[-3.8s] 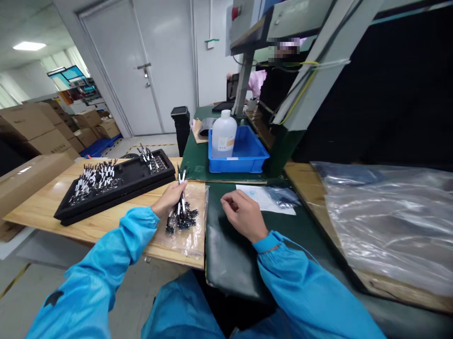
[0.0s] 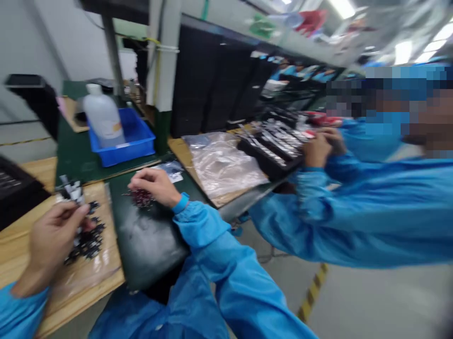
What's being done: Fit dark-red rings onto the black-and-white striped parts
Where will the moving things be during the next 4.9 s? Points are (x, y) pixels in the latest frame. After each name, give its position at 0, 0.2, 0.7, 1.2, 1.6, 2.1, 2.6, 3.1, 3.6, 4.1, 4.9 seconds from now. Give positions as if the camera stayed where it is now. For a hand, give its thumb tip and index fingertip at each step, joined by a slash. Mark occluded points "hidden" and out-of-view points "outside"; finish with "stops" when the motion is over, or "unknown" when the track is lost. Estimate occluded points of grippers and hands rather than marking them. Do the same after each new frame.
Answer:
black-and-white striped part: hidden (70, 199) (77, 191) (84, 196) (93, 197) (92, 199) (92, 197) (92, 197) (95, 177) (95, 198) (63, 209)
right hand: (129, 182)/(132, 184) (116, 195)/(119, 196) (112, 207)/(106, 196) (112, 206)/(110, 207) (112, 204)/(112, 206) (112, 205)/(111, 208) (113, 206)/(110, 209) (113, 207)/(111, 198) (112, 209)/(110, 204) (113, 210)/(110, 212) (112, 205)/(106, 193)

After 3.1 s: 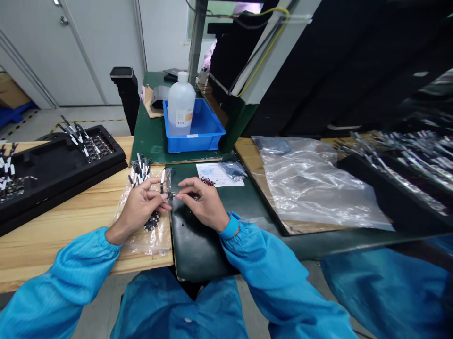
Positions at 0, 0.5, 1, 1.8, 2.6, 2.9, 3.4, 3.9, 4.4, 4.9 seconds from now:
black-and-white striped part: (163, 180) (169, 162) (164, 182) (144, 184) (146, 183) (146, 184) (142, 191) (153, 172) (33, 142) (41, 158)
left hand: (170, 195)/(164, 181) (169, 197)/(166, 180) (171, 201)/(173, 200) (172, 202)/(172, 195) (173, 204)/(173, 193) (173, 205)/(174, 195) (173, 204)/(176, 195) (164, 191)/(167, 184) (63, 156)/(54, 146) (61, 167)/(57, 163)
right hand: (179, 195)/(179, 186) (177, 196)/(176, 191) (177, 197)/(175, 199) (180, 194)/(180, 182) (181, 193)/(186, 177) (183, 192)/(186, 176) (183, 193)/(184, 180) (183, 191)/(185, 176) (186, 189)/(185, 177) (184, 191)/(179, 186)

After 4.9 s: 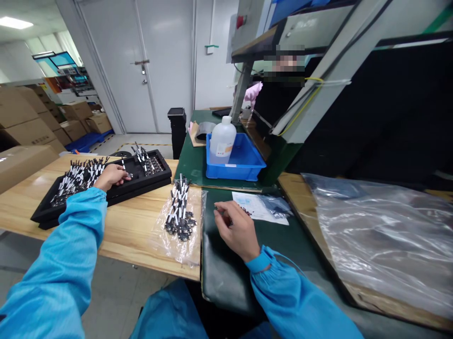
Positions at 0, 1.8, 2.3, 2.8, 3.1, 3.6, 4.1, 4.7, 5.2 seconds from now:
long black tray: (106, 185) (106, 184) (107, 190) (125, 185) stops
left hand: (131, 175)/(129, 172) (49, 199)/(43, 212) (48, 212)/(41, 227) unknown
right hand: (218, 211)/(215, 206) (217, 211)/(215, 208) (219, 210)/(216, 206) (233, 204)/(230, 202) (240, 202)/(236, 202) (217, 245)/(211, 239) (207, 235)/(210, 237) (220, 208)/(221, 208) (215, 211)/(215, 211)

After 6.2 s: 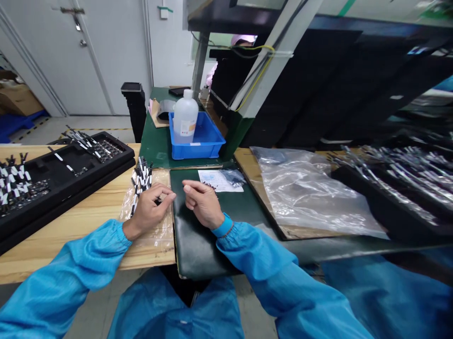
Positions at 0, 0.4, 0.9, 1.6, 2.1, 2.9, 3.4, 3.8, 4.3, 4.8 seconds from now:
black-and-white striped part: hidden hidden hidden hidden hidden (142, 174) (164, 192) (157, 191) (160, 187) (158, 184)
left hand: (174, 195)/(173, 200) (174, 199)/(174, 203) (160, 187)/(159, 195) (133, 220)/(133, 212) (134, 217)/(132, 213) (145, 183)/(141, 178) (170, 200)/(166, 172) (152, 193)/(161, 190) (171, 201)/(173, 199) (168, 197)/(168, 196)
right hand: (186, 185)/(183, 181) (183, 200)/(177, 189) (181, 197)/(176, 199) (184, 194)/(182, 197) (181, 196)/(180, 200) (183, 192)/(183, 196) (178, 198)/(177, 200) (172, 209)/(171, 213) (173, 201)/(173, 205) (176, 196)/(178, 201)

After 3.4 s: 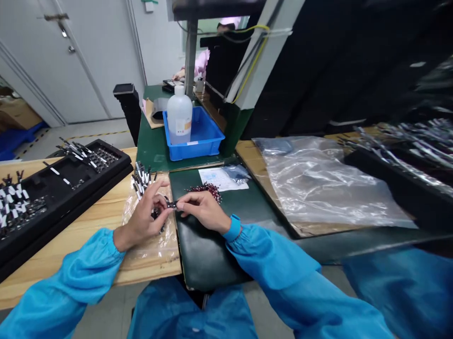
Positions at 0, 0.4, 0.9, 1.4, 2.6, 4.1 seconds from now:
black-and-white striped part: (160, 201) (148, 193) (152, 198) (150, 192) (154, 191) (150, 199)
left hand: (168, 209)/(160, 180) (147, 204)/(159, 198) (169, 210)/(171, 206) (165, 206)/(166, 204) (167, 208)/(168, 208) (171, 214)/(172, 207)
right hand: (176, 206)/(176, 208) (170, 219)/(170, 222) (170, 210)/(172, 213) (174, 204)/(177, 208) (175, 206)/(176, 210) (178, 204)/(176, 191)

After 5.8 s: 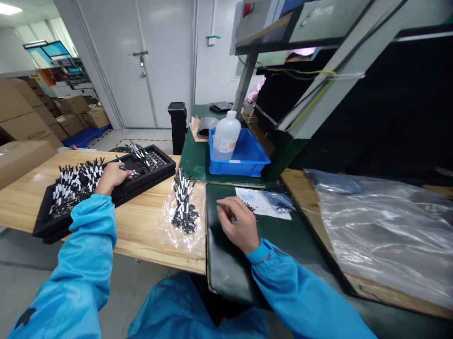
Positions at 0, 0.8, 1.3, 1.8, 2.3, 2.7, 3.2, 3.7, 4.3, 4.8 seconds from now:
black-and-white striped part: hidden hidden (180, 195) (197, 190) (198, 190) (200, 187) (204, 192) stops
left hand: (133, 174)/(127, 168) (180, 225)/(169, 223) (185, 204)/(173, 208) (202, 199)/(195, 201) (203, 202)/(198, 204) (204, 201)/(199, 197) (204, 205)/(207, 206) (210, 213)/(212, 218) (208, 209)/(209, 213) (210, 207)/(206, 196)
right hand: (221, 207)/(217, 204) (242, 198)/(239, 195) (244, 198)/(238, 197) (237, 202)/(235, 206) (233, 204)/(232, 207) (227, 203)/(226, 205) (219, 208)/(217, 194) (215, 215)/(211, 198) (210, 211)/(210, 214) (214, 209)/(214, 213)

